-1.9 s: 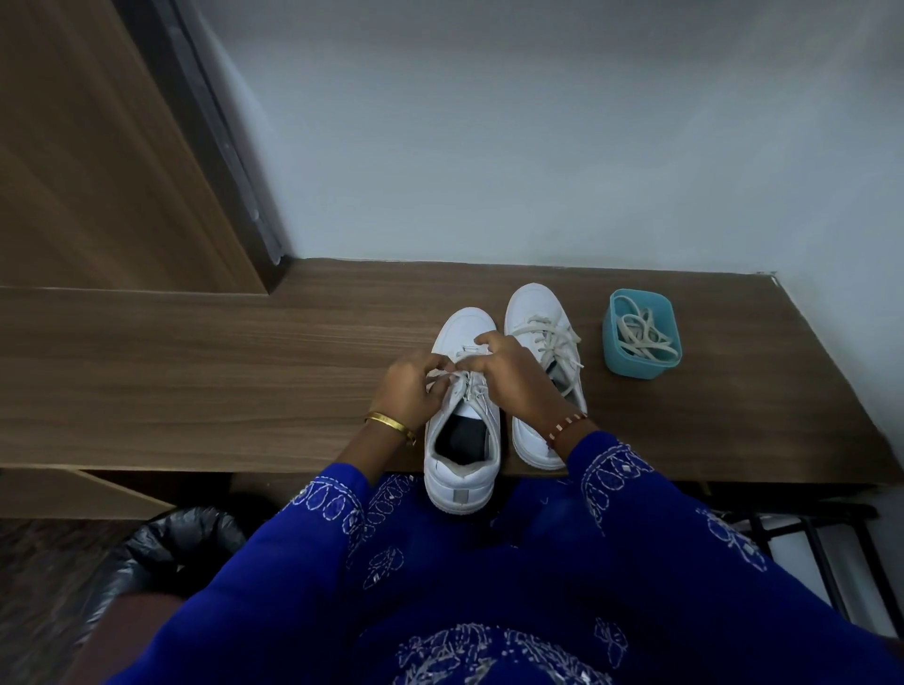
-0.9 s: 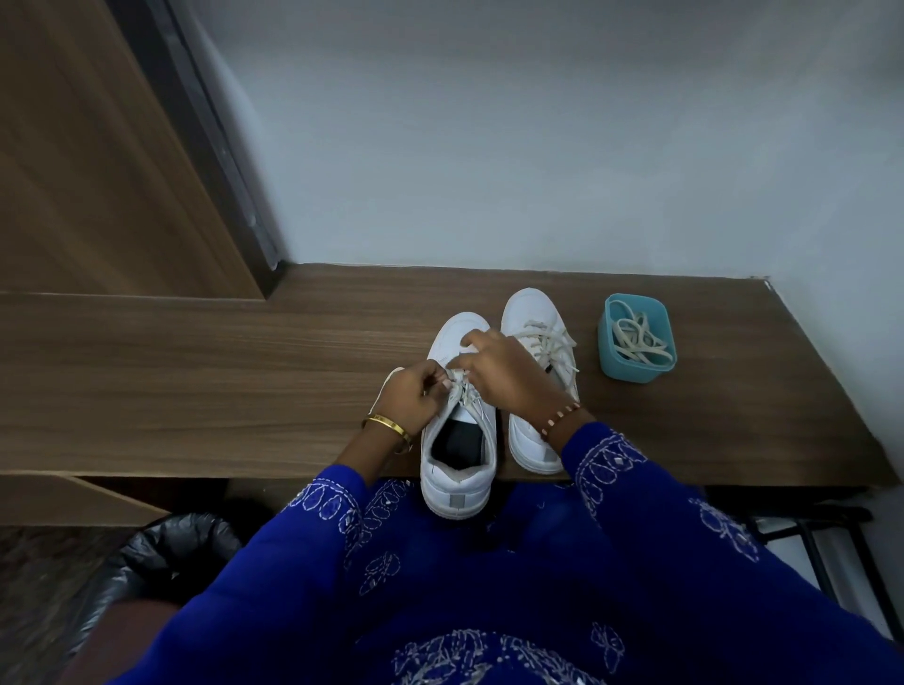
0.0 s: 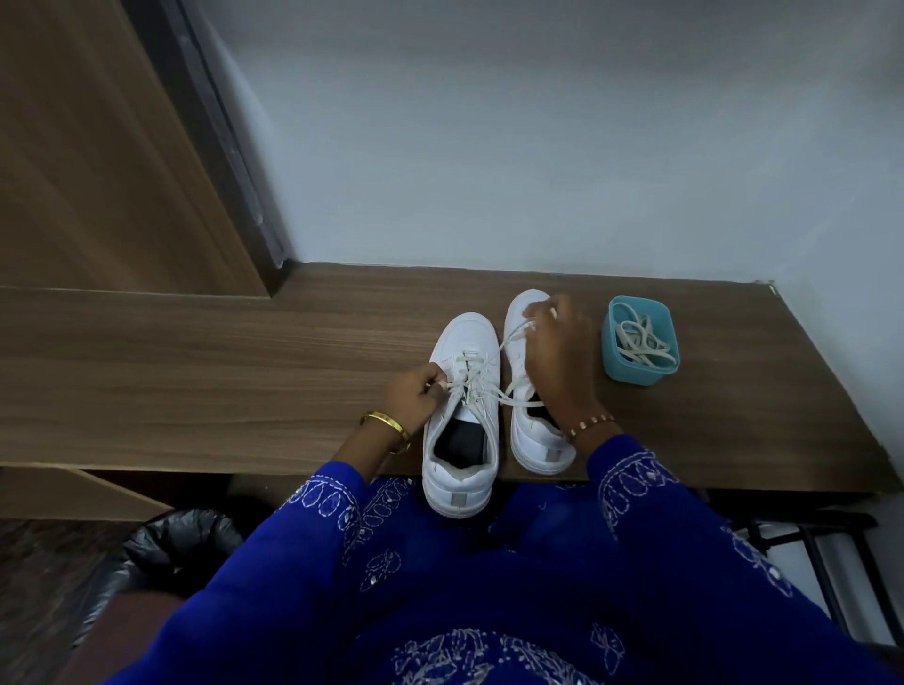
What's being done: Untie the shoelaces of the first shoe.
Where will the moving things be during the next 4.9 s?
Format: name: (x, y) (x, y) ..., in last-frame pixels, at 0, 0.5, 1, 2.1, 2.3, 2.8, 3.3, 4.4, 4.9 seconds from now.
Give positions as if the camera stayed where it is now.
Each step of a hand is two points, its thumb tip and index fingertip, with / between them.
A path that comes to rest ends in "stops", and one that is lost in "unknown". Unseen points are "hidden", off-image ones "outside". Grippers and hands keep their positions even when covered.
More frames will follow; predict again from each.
off-white shoelace: (483, 377) (479, 377) (465, 375) (466, 368) (457, 370) (464, 369) (462, 367) (459, 367) (444, 378)
left hand: (443, 384)/(441, 392) (442, 386)/(442, 395) (450, 377)/(447, 379) (441, 372)/(446, 383) (398, 368)/(402, 374) (443, 368)/(446, 366) (439, 371)/(443, 348) (431, 360)/(434, 370) (373, 373)/(384, 372)
right hand: (541, 329)/(535, 314) (537, 331)/(524, 334) (488, 392)/(480, 387) (466, 397)/(480, 399) (469, 399)/(484, 401) (471, 402)/(490, 413) (471, 402)/(485, 405) (474, 403)/(488, 413) (482, 405)/(499, 418)

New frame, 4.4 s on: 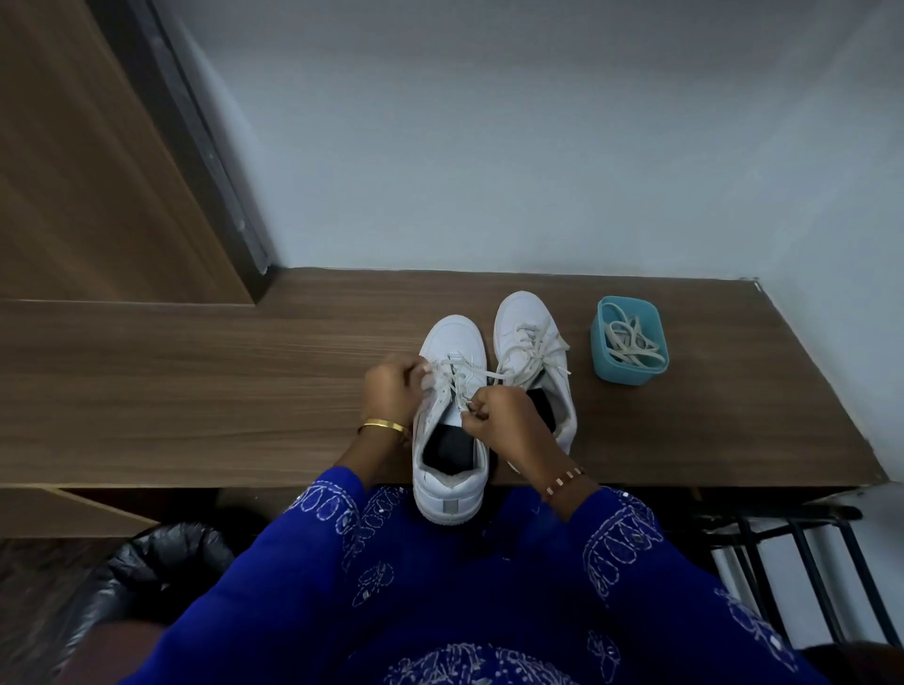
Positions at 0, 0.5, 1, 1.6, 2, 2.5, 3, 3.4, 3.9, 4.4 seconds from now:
off-white shoelace: (449, 373) (434, 383) (454, 372) (454, 372) (456, 376) (454, 374) (455, 375) (456, 375) (450, 376) (457, 374)
left hand: (420, 366)/(423, 376) (361, 381)/(373, 380) (446, 406)/(431, 384) (404, 403)/(415, 375) (445, 383)/(419, 353) (437, 373)/(444, 372) (433, 372)/(435, 378) (423, 366)/(428, 382) (444, 375)/(441, 376) (427, 379)/(425, 394)
right hand: (465, 409)/(479, 419) (473, 410)/(490, 424) (474, 407)/(476, 408) (500, 412)/(499, 419) (482, 384)/(479, 378) (472, 371)/(463, 371) (480, 373)/(474, 367) (489, 363)/(479, 366) (475, 407)/(468, 398) (489, 359)/(478, 369)

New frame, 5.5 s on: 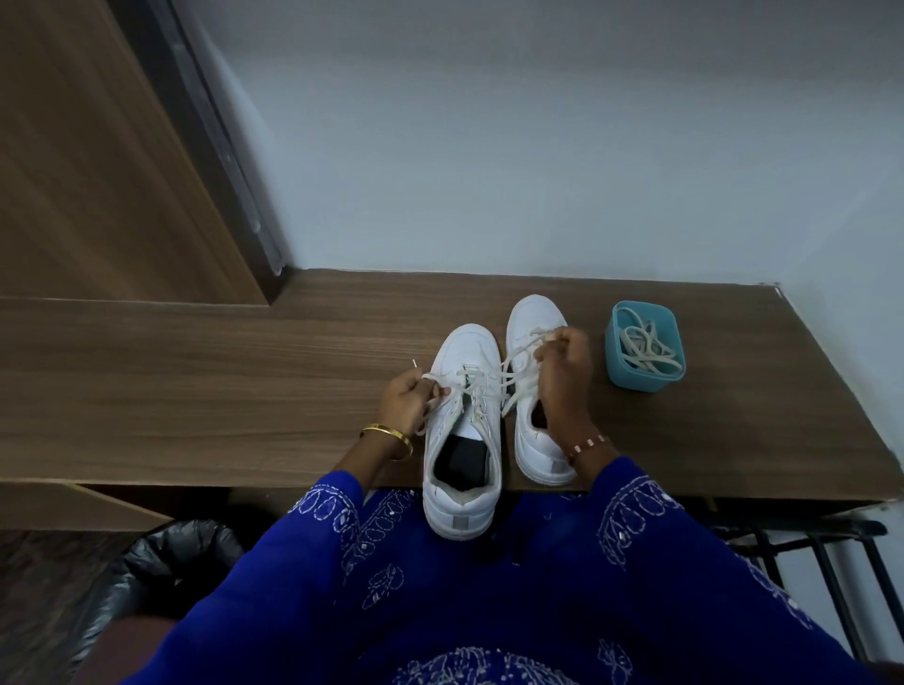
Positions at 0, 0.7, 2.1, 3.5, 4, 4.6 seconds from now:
off-white shoelace: (484, 377) (466, 381) (485, 380) (477, 384) (472, 378) (466, 389)
left hand: (426, 382)/(434, 394) (452, 389)/(450, 391) (436, 388)/(438, 393) (439, 393)/(437, 399) stops
right hand: (548, 349)/(543, 337) (504, 408)/(475, 391) (530, 342)/(522, 335) (525, 363)/(501, 322) (507, 350)/(497, 351) (510, 401)/(484, 386)

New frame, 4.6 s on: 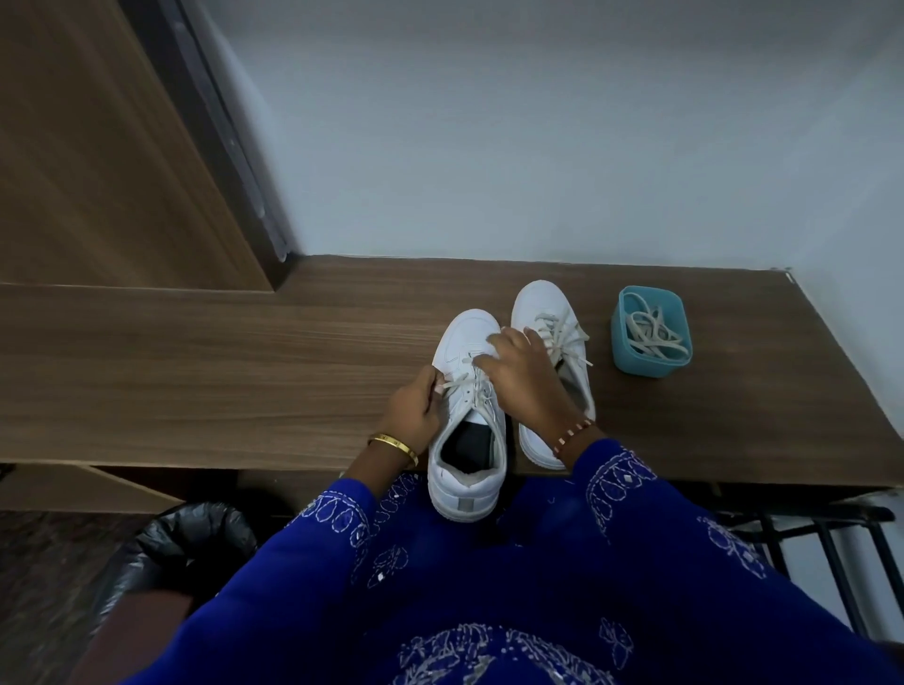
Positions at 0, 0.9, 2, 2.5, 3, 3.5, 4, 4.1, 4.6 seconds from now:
off-white shoelace: (470, 374) (481, 367) (467, 361) (456, 358) (472, 364) (457, 362) (474, 366) (474, 366) (439, 367)
left hand: (443, 384)/(440, 389) (440, 381)/(440, 388) (444, 359)/(450, 339) (409, 316)/(425, 326) (468, 373)/(468, 368) (411, 339)/(427, 347) (454, 371)/(464, 356) (459, 372)/(463, 366) (399, 351)/(405, 356)
right hand: (515, 385)/(489, 371) (515, 324)/(501, 330) (475, 410)/(495, 417) (487, 405)/(505, 412) (484, 404)/(505, 411) (495, 404)/(513, 412) (491, 405)/(510, 413) (493, 405)/(511, 413) (503, 404)/(518, 405)

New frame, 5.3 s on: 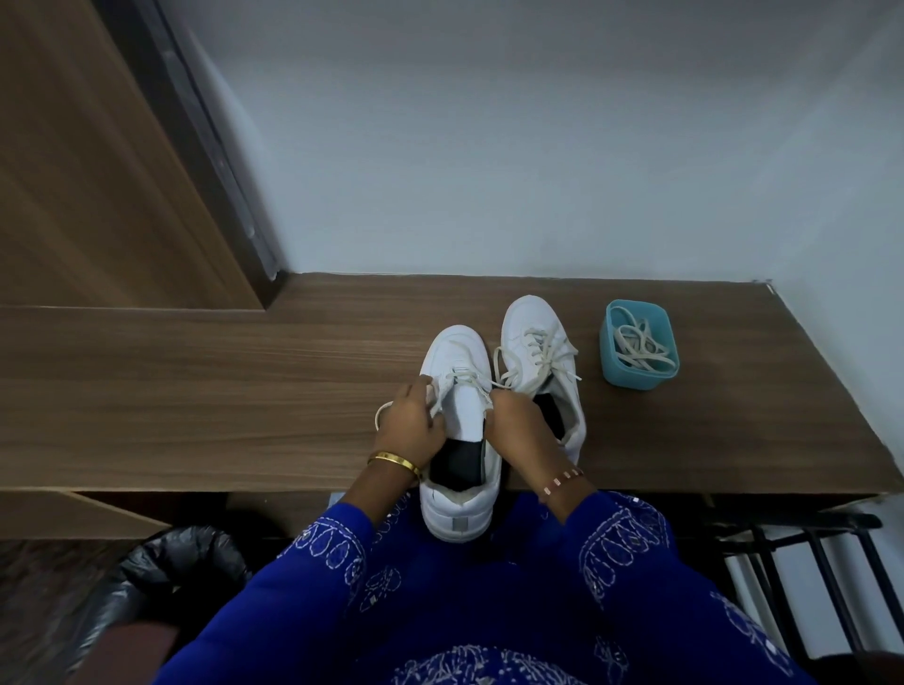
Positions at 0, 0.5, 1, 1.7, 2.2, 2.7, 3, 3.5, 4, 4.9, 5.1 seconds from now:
off-white shoelace: (459, 379) (459, 379) (453, 372) (458, 365) (468, 365) (462, 363) (465, 333) (480, 304) (470, 338) (456, 331) (463, 284)
left hand: (436, 414)/(431, 380) (441, 410)/(436, 379) (440, 414)/(437, 374) (451, 423)/(442, 375) (456, 424)/(442, 374) (464, 425)/(445, 366) (466, 425)/(448, 369) (466, 426)/(451, 372) (467, 425)/(449, 369) (456, 424)/(447, 367) (466, 425)/(451, 369)
right hand: (494, 406)/(493, 407) (480, 404)/(500, 417) (468, 361)/(465, 360) (458, 360)/(461, 363) (480, 340)/(480, 346) (463, 352)/(475, 364) (470, 294)/(473, 314) (501, 225)/(493, 246) (477, 356)/(497, 358) (453, 293)/(469, 300) (460, 231)/(470, 241)

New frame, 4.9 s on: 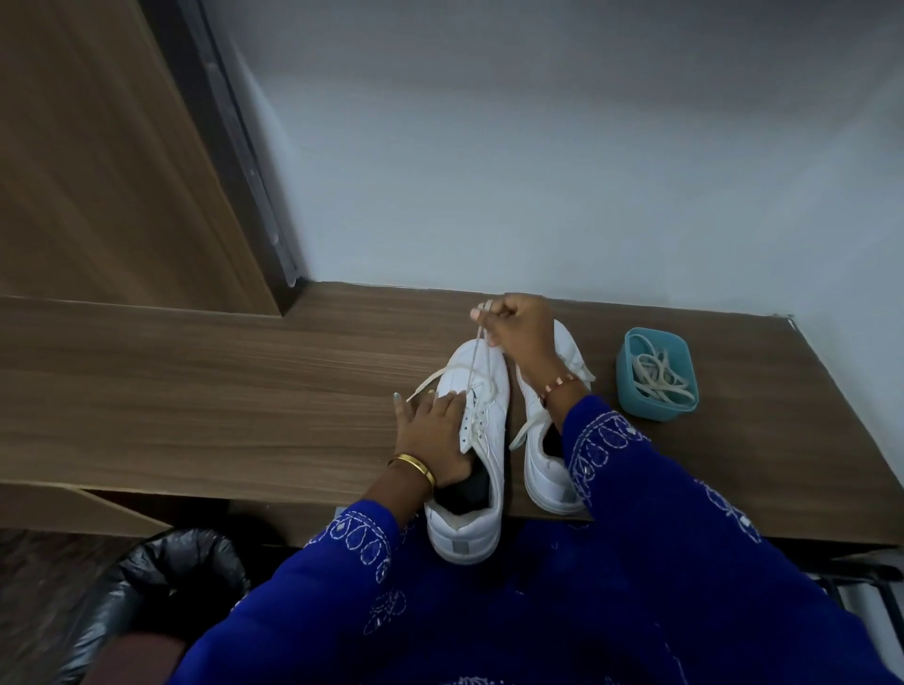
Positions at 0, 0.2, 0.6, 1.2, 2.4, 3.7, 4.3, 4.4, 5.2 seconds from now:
off-white shoelace: (476, 353) (487, 308) (502, 267) (468, 337) (483, 283) (440, 362) stops
left hand: (470, 446)/(462, 386) (479, 447)/(467, 388) (488, 449)/(472, 392) (484, 449)/(470, 389) (480, 452)/(466, 391) (476, 443)/(462, 389) (478, 441)/(460, 394) (480, 440)/(460, 393) (435, 409)/(423, 375)
right hand: (475, 314)/(491, 322) (487, 253)/(497, 265) (514, 177)/(524, 189) (474, 373)/(508, 375) (496, 226)/(500, 239) (516, 341)/(512, 354) (503, 384)/(503, 376) (508, 395)/(501, 385) (459, 378)/(461, 351)

